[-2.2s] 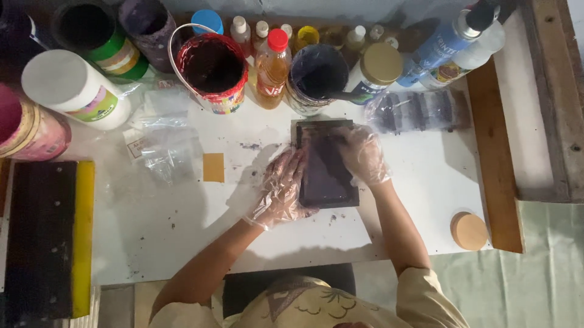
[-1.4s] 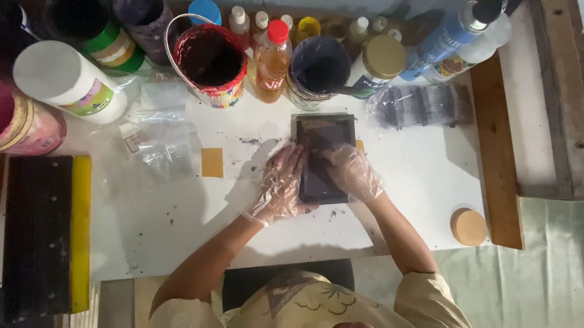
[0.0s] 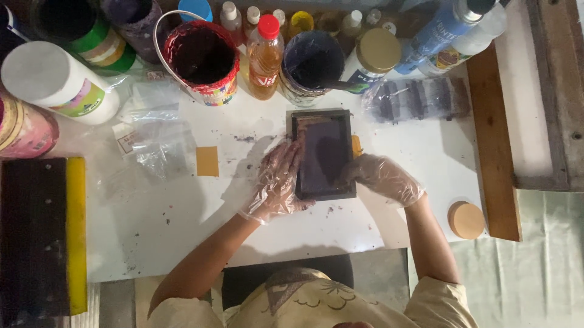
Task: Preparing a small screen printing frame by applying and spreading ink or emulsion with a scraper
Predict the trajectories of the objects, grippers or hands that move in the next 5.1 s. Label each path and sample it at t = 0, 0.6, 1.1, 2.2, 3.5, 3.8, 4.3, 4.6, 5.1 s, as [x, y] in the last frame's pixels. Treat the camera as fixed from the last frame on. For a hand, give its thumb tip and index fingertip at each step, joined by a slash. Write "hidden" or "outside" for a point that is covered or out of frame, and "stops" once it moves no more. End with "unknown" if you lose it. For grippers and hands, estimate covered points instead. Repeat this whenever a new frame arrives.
small ink-stained yellow scraper: [344, 175] [343, 169] [343, 164] [328, 161] [331, 172] [332, 186] [331, 192] stops
left hand: [310, 203]/[303, 150] [311, 203]/[301, 150] [308, 178]/[311, 150] [314, 203]/[304, 148] [302, 164]/[311, 149] [302, 163]/[312, 150] [312, 206]/[301, 150] [304, 169]/[311, 153] [308, 197]/[305, 149]
right hand: [353, 176]/[346, 173] [343, 189]/[345, 179] [335, 173]/[339, 164] [330, 168]/[325, 163] [335, 180]/[332, 173] [331, 193]/[332, 180] [329, 204]/[332, 195] [332, 205]/[336, 196] [334, 204]/[350, 206]

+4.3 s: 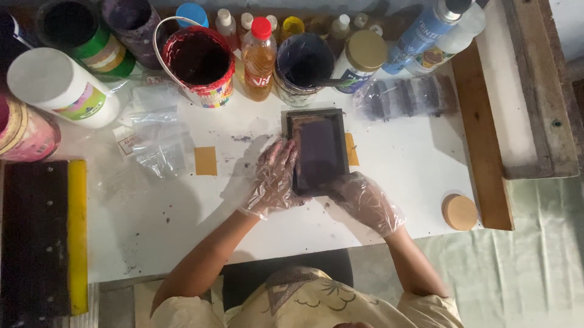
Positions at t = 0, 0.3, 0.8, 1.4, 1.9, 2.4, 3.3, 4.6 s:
small wooden screen printing frame: [318, 153] [319, 153] [319, 153] [320, 152] [319, 152] [319, 152] [366, 148] [287, 150]
small ink-stained yellow scraper: [327, 187] [294, 183] stops
left hand: [309, 201]/[297, 146] [299, 163]/[306, 146] [304, 192]/[300, 145] [282, 168]/[280, 152] [285, 172]/[285, 157] [284, 172]/[283, 157] [285, 170]/[283, 155] [266, 154]/[251, 146]
right hand: [325, 198]/[328, 189] [328, 198]/[331, 190] [329, 195]/[345, 197] [343, 161]/[350, 156] [339, 159]/[358, 148] [342, 158]/[349, 156] [384, 157]/[393, 162] [311, 161]/[317, 155]

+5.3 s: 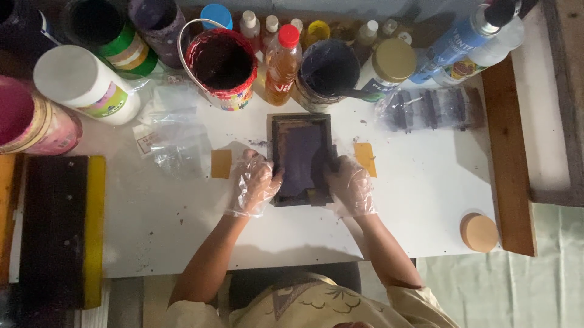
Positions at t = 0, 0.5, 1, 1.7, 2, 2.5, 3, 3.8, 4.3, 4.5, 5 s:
green-handled ink spatula: [351, 93] [351, 93] [351, 93] [358, 95] [361, 97] [378, 104] [371, 145] [353, 151] [390, 101] [365, 98] [346, 95]
left hand: [286, 170]/[268, 171] [284, 172]/[267, 169] [291, 184]/[267, 163] [264, 162]/[271, 137] [277, 174]/[271, 142] [287, 214]/[274, 146] [268, 163]/[277, 145] [271, 162]/[276, 148] [288, 204]/[274, 145] [286, 192]/[275, 146] [273, 160]/[276, 146]
right hand: [327, 171]/[334, 168] [323, 169]/[329, 171] [342, 159]/[345, 168] [341, 99]/[362, 83] [343, 90]/[352, 88] [394, 106]/[391, 104] [392, 142]/[385, 139] [371, 143]/[359, 146] [425, 110]/[435, 107] [360, 96]/[365, 95] [300, 197]/[315, 172]

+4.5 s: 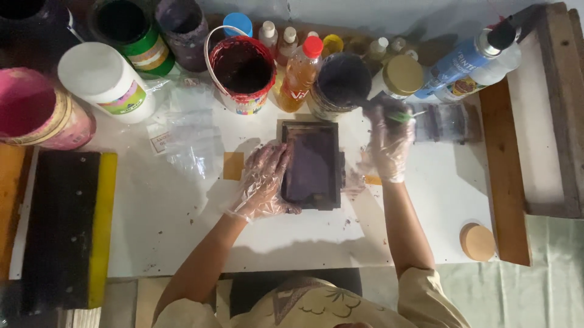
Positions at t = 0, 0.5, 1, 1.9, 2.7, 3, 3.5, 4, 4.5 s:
small ink-stained yellow scraper: [317, 198] [317, 198] [326, 187] [313, 162] [314, 171] [320, 183] [315, 150] [324, 186] [317, 176]
green-handled ink spatula: [379, 108] [361, 104] stops
left hand: [297, 196]/[290, 150] [287, 164]/[293, 150] [285, 165]/[293, 152] [293, 183]/[290, 152] [296, 178]/[293, 150] [292, 171]/[294, 151] stops
right hand: [377, 106]/[382, 105] [314, 200]/[327, 177] [328, 195]/[329, 183] [320, 175]/[319, 166] [322, 183]/[320, 175] [323, 189]/[322, 180] [319, 160]/[319, 150] [324, 194]/[321, 182] [320, 187]/[317, 179]

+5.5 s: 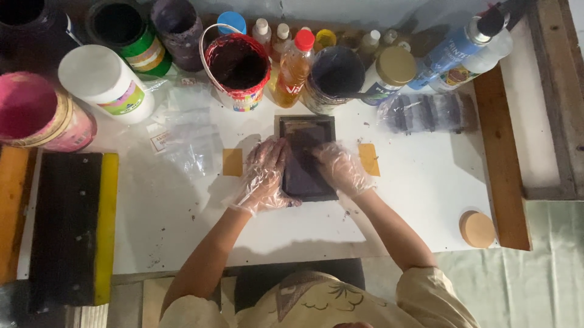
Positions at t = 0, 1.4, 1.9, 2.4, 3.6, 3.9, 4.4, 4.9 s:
small ink-stained yellow scraper: [309, 152] [317, 184] [313, 154] [308, 146] [314, 135] [317, 160] [323, 192] [323, 194]
left hand: [286, 158]/[293, 147] [300, 182]/[291, 147] [291, 159]/[294, 147] [285, 157]/[293, 144] [287, 161]/[294, 148] [289, 160]/[295, 146] [296, 176]/[293, 148] [296, 186]/[291, 148]
right hand: [320, 163]/[321, 159] [319, 192]/[320, 183] [307, 152]/[315, 152] [308, 154]/[312, 148] [317, 143]/[315, 134] [317, 160]/[319, 160] [323, 200]/[326, 196] [322, 205]/[319, 199]

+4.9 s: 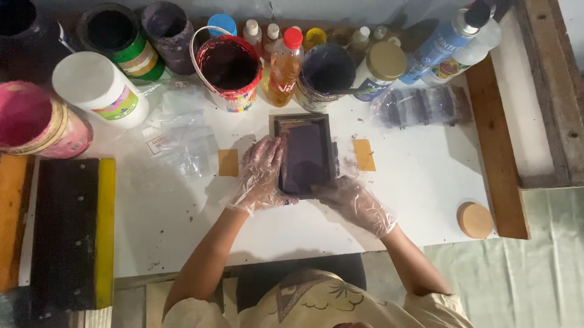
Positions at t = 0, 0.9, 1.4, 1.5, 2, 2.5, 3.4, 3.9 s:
small wooden screen printing frame: [304, 157] [306, 156] [304, 156] [305, 155] [295, 152] [271, 157] stops
left hand: [291, 184]/[284, 145] [293, 162]/[269, 141] [284, 163]/[271, 148] [283, 162]/[272, 151] [271, 160]/[260, 146] [240, 164]/[223, 143] [253, 165]/[238, 151] [253, 160]/[230, 142]
right hand: [317, 201]/[315, 195] [360, 159]/[352, 152] [362, 157]/[354, 147] [362, 157]/[353, 148] [356, 158]/[355, 149] [360, 157]/[354, 156] [358, 157]/[356, 149] [372, 156]/[362, 150]

